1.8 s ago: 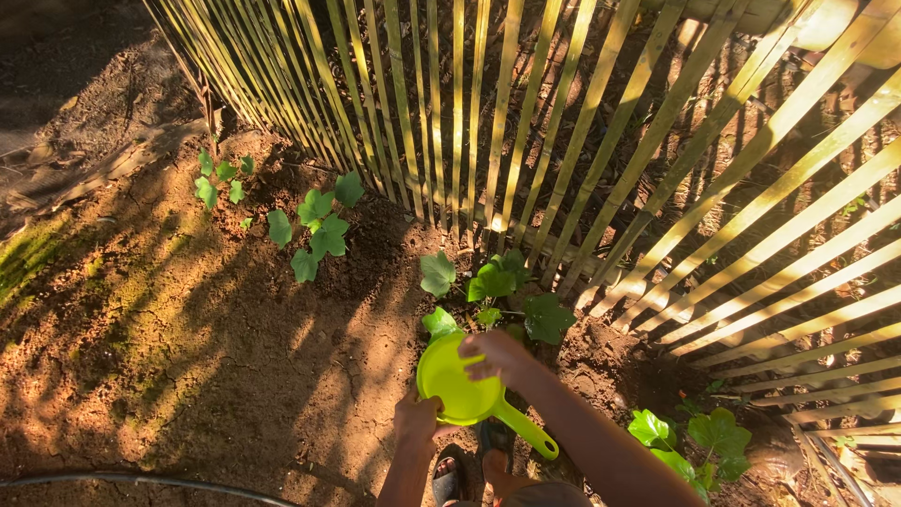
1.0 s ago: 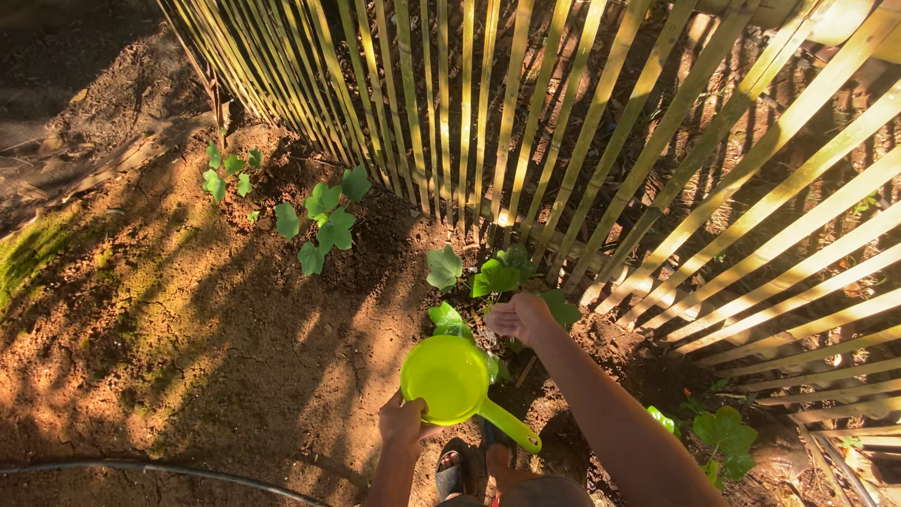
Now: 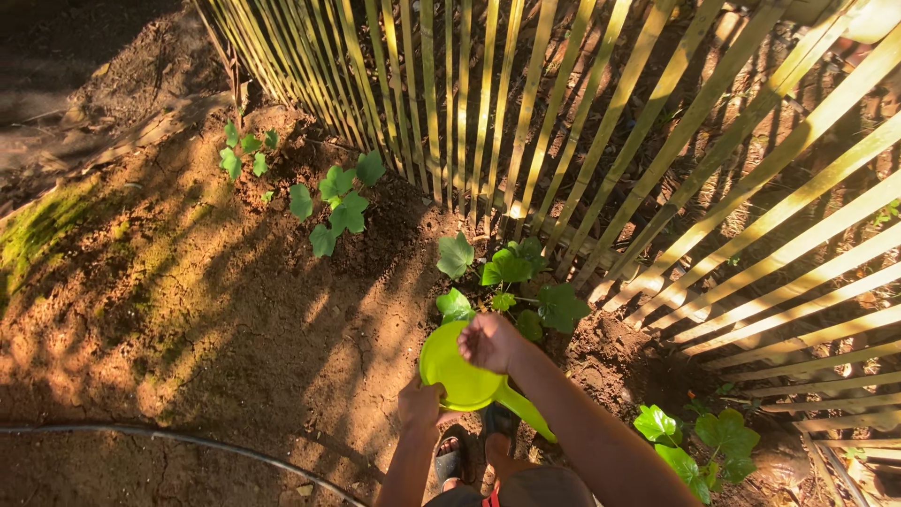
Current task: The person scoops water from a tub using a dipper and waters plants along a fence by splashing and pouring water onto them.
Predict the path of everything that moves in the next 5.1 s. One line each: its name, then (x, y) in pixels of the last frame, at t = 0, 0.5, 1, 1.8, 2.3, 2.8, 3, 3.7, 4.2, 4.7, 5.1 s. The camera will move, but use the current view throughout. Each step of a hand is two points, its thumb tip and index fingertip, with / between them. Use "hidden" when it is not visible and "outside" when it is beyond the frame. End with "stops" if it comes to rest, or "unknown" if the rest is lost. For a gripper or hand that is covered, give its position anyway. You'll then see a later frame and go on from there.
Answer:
lime green plastic dipper: (462, 369) (413, 385) (455, 370) (432, 308) (406, 286) (385, 313) (395, 312) (397, 296) (401, 271) (436, 275) (426, 289)
left hand: (443, 396)/(424, 370) (394, 414)/(379, 401) (435, 396)/(422, 373) (413, 336)/(400, 323) (391, 319)/(391, 317) (369, 345)/(367, 340) (375, 343)/(374, 339) (377, 326)/(380, 325) (378, 294)/(369, 282) (409, 295)/(404, 276) (402, 308)/(391, 291)
right hand: (470, 330)/(470, 333) (487, 313)/(476, 323) (437, 352)/(430, 362) (556, 241)/(559, 235) (495, 332)/(492, 330) (477, 366)/(477, 378) (473, 365)/(473, 375) (463, 366)/(461, 381) (467, 223)/(457, 228) (430, 260)/(422, 264) (473, 212)/(467, 210)

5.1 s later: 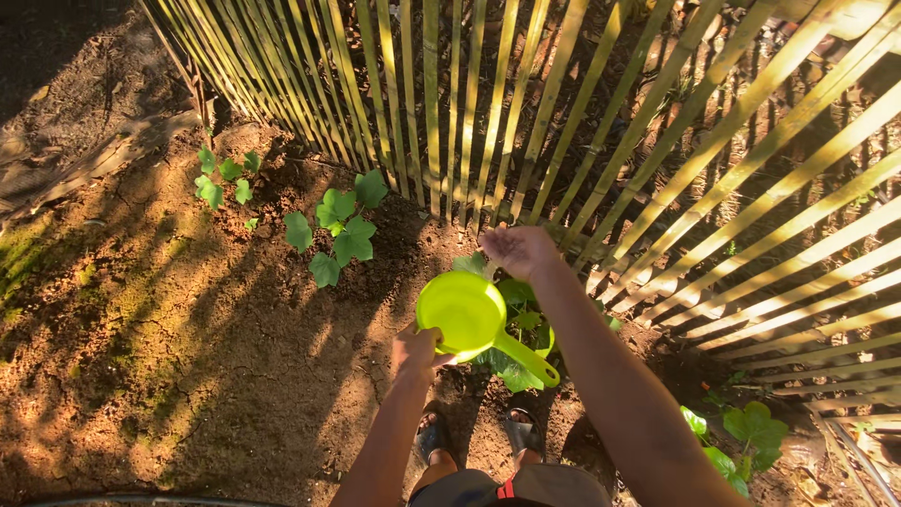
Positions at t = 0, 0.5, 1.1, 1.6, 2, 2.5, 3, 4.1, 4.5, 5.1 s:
lime green plastic dipper: (462, 315) (484, 324) (480, 341) (501, 327) (459, 329) (470, 333) (481, 345) (483, 334) (484, 350) (477, 345)
left hand: (442, 340)/(423, 321) (464, 349)/(447, 324) (461, 359)/(446, 337) (476, 352)/(463, 327) (440, 356)/(422, 331) (448, 358)/(429, 333) (458, 372)/(442, 343) (460, 361)/(438, 333) (463, 373)/(443, 344) (455, 369)/(435, 340)
right hand: (507, 232)/(499, 231) (474, 302)/(470, 306) (551, 280)/(547, 278) (484, 307)/(477, 316) (553, 276)/(545, 277) (490, 307)/(490, 311) (475, 326)/(474, 328) (459, 319)/(453, 321) (476, 295)/(476, 298) (463, 317)/(460, 320)

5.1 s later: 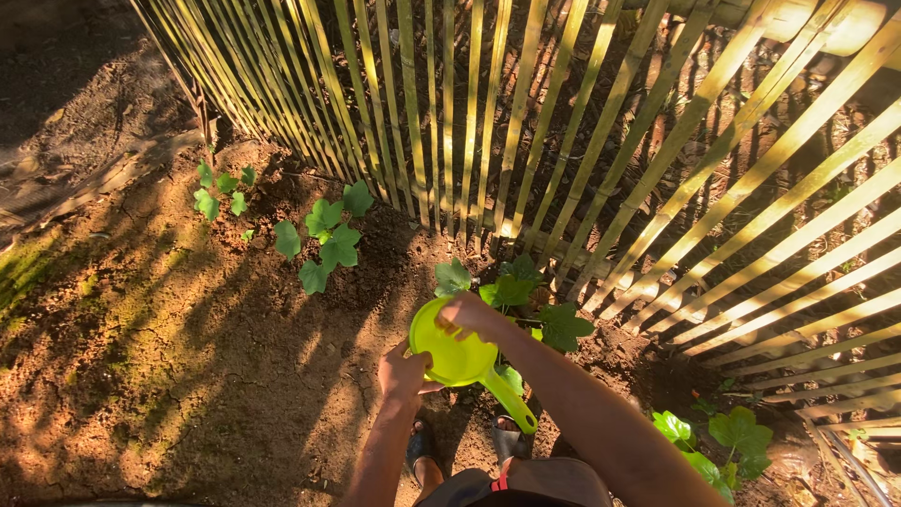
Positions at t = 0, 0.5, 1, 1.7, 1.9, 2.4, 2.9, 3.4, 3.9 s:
lime green plastic dipper: (453, 341) (451, 344) (435, 343) (471, 350) (461, 346) (472, 321) (494, 281) (518, 272) (528, 277)
left hand: (430, 364)/(414, 337) (428, 369)/(411, 348) (413, 367)/(398, 346) (449, 369)/(432, 348) (438, 366)/(419, 343) (445, 335)/(432, 313) (492, 323)/(478, 311) (500, 317)/(489, 325) (513, 323)/(497, 330)
right hand: (442, 316)/(440, 319) (463, 289)/(460, 292) (480, 272)/(474, 264) (472, 319)/(472, 330) (509, 293)/(499, 290) (490, 305)/(489, 306) (517, 296)/(517, 295) (521, 303)/(517, 309) (522, 305)/(523, 311)

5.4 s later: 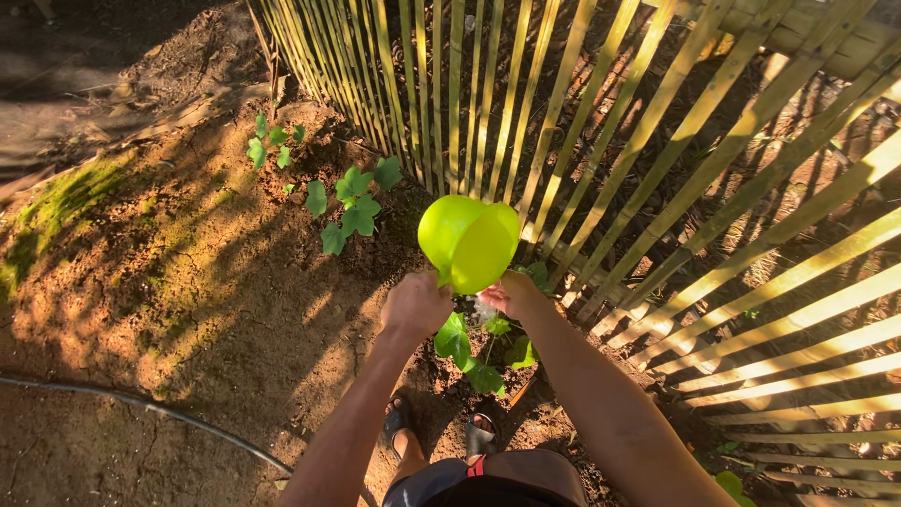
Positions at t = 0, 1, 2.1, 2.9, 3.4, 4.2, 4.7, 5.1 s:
lime green plastic dipper: (469, 244) (535, 254) (460, 244) (559, 215) (477, 218) (451, 246) (446, 262) (429, 275)
left hand: (447, 287)/(437, 289) (500, 299)/(486, 302) (424, 291)/(416, 287) (495, 270)/(496, 261) (443, 271)/(439, 267) (446, 280)/(434, 293) (432, 290)/(429, 302) (417, 292)/(423, 312)
right hand: (484, 273)/(486, 277) (517, 282)/(517, 288) (461, 280)/(459, 289) (527, 259)/(528, 265) (484, 259)/(481, 266) (531, 290)/(520, 291) (522, 281)/(515, 274) (476, 305)/(473, 302)

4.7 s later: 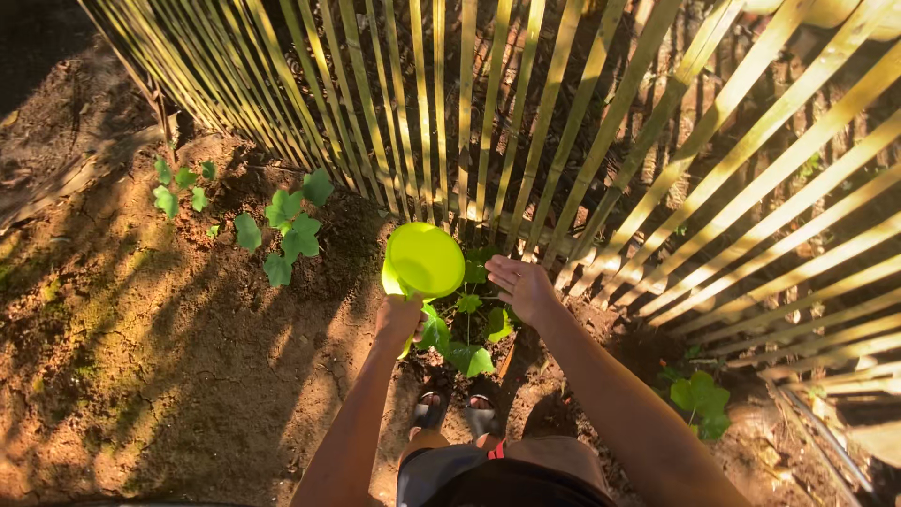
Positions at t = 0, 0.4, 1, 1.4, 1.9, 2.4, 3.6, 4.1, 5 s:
lime green plastic dipper: (424, 263) (409, 281) (538, 322) (681, 485) outside outside outside outside outside
left hand: (418, 295)/(418, 308) (403, 302)/(414, 319) (506, 344)/(504, 371) (574, 417)/(569, 404) outside outside outside outside outside
right hand: (505, 262)/(494, 256) (466, 297)/(461, 295) (523, 349)/(513, 361) (650, 501)/(641, 496) outside outside outside outside outside

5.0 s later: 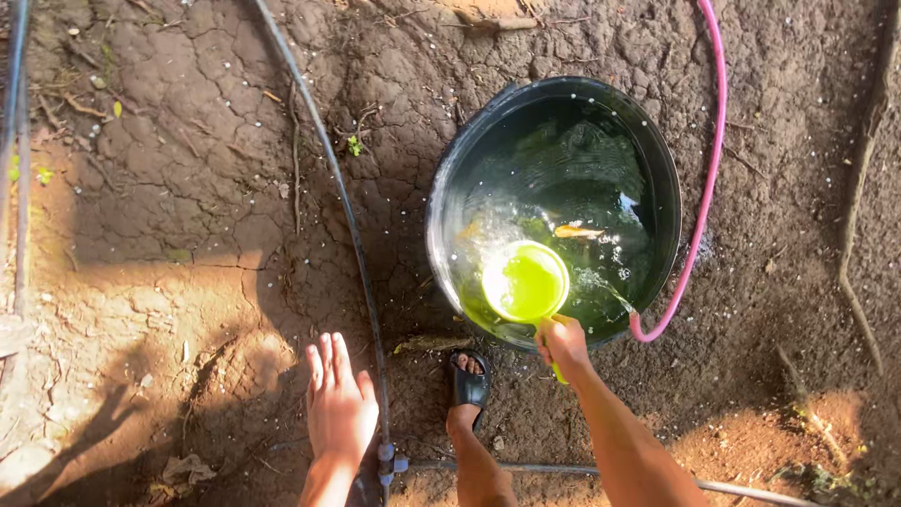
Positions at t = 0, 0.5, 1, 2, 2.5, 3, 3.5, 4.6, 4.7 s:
lime green plastic dipper: (525, 283) (486, 291) (345, 506) outside outside outside outside outside outside
left hand: (362, 372)/(331, 336) (314, 445)/(258, 422) outside outside outside outside outside outside outside
right hand: (542, 326)/(541, 338) (530, 345)/(535, 358) outside outside outside outside outside outside outside

